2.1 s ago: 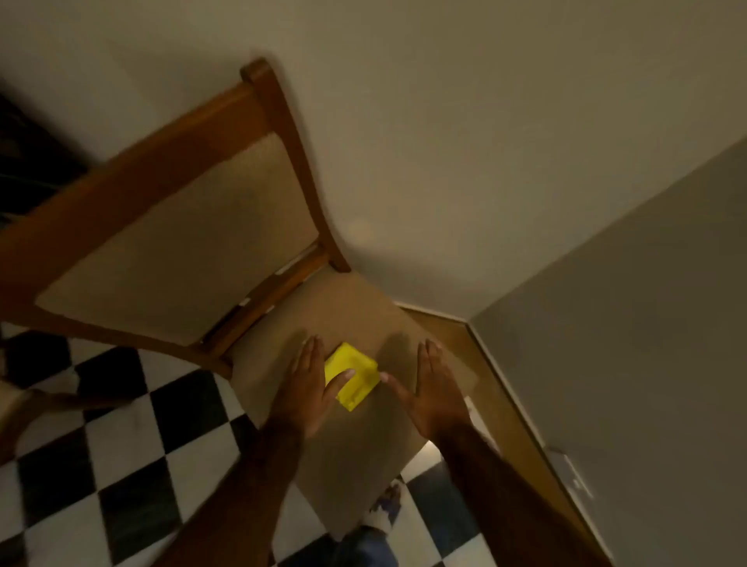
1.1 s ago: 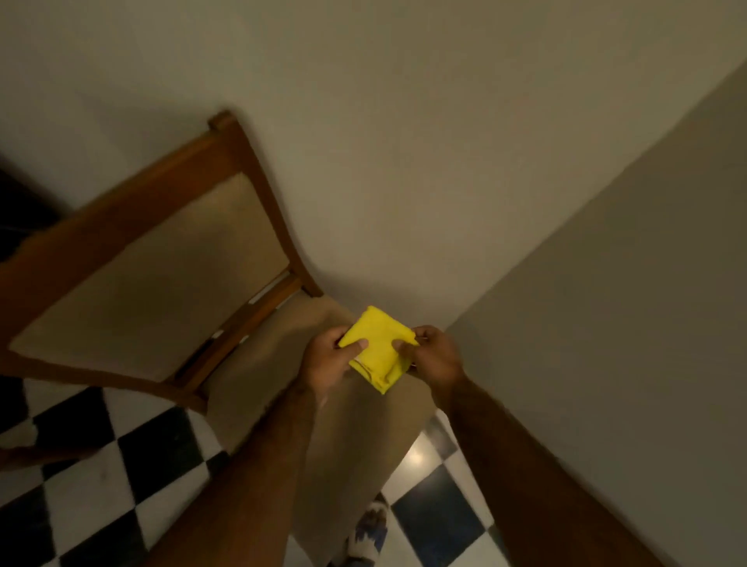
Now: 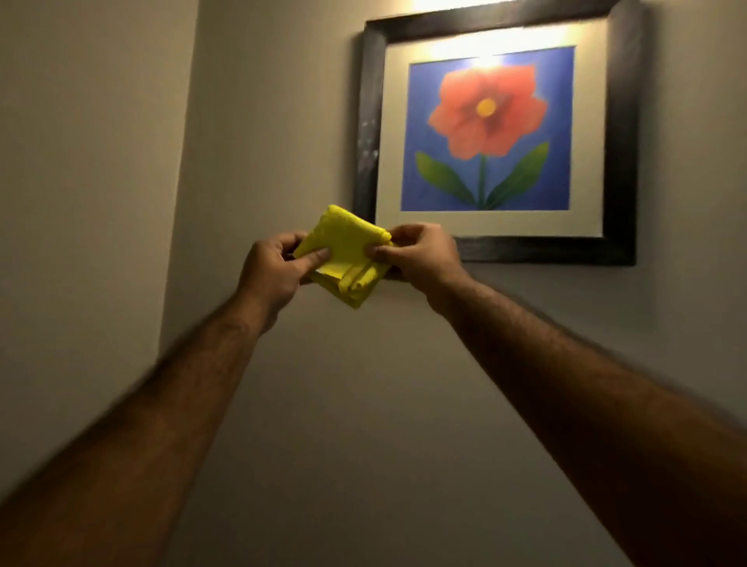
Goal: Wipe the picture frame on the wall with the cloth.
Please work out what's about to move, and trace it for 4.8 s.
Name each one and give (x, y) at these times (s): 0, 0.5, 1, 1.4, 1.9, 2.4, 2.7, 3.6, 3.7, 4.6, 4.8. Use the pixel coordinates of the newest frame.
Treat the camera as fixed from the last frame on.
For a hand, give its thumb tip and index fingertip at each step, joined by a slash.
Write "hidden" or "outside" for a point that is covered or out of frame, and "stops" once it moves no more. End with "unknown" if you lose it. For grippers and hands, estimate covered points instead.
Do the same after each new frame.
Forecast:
yellow cloth: (344, 254) (373, 127) (367, 130) (383, 137) (383, 171) (383, 107) (381, 207) (379, 195) (380, 184) (381, 188) (384, 116)
left hand: (333, 246)/(331, 240) (352, 131)/(342, 127) (351, 139)/(334, 111) (373, 139)/(371, 117) (411, 199)/(377, 154) (416, 133)/(376, 93) (406, 240)/(374, 193) (411, 227)/(374, 176) (413, 217)/(373, 166) (410, 212)/(371, 163) (420, 130)/(374, 89)
right hand: (371, 247)/(383, 240) (484, 107)/(503, 79) (557, 146)/(609, 83) (564, 141)/(621, 83) (561, 150)/(618, 89) (558, 152)/(616, 91) stops

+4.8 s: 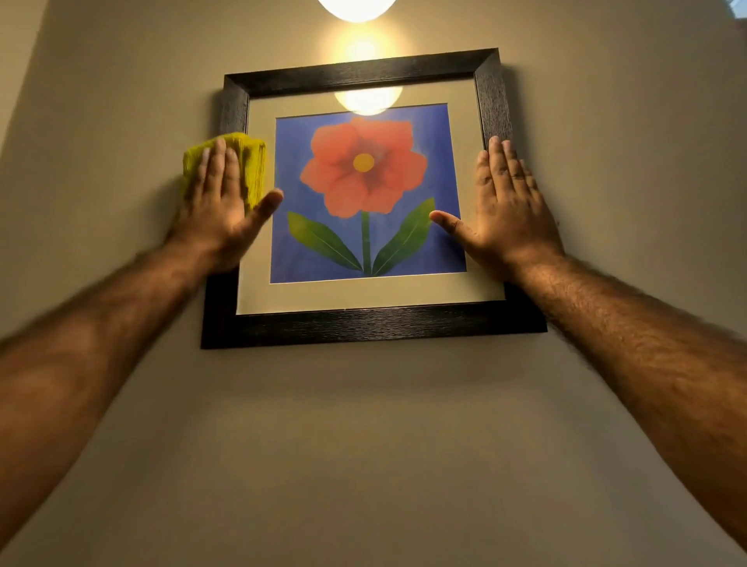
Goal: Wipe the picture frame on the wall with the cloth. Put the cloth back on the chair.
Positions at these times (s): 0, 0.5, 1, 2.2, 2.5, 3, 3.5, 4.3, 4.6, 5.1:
yellow cloth: (225, 172) (219, 242) (228, 139) (235, 191) (225, 190) (219, 190) (175, 233) hidden hidden hidden
left hand: (276, 188)/(228, 145) (266, 279)/(227, 221) (277, 160)/(231, 121) (218, 181)/(221, 164) (217, 179)/(203, 138) (213, 184)/(192, 169) (159, 223)/(150, 208) unknown
right hand: (437, 212)/(493, 149) (436, 212)/(491, 148) (437, 209)/(492, 146) (437, 209)/(491, 148) (437, 209)/(493, 148) (433, 210)/(488, 147) (172, 226)/(235, 204) unknown

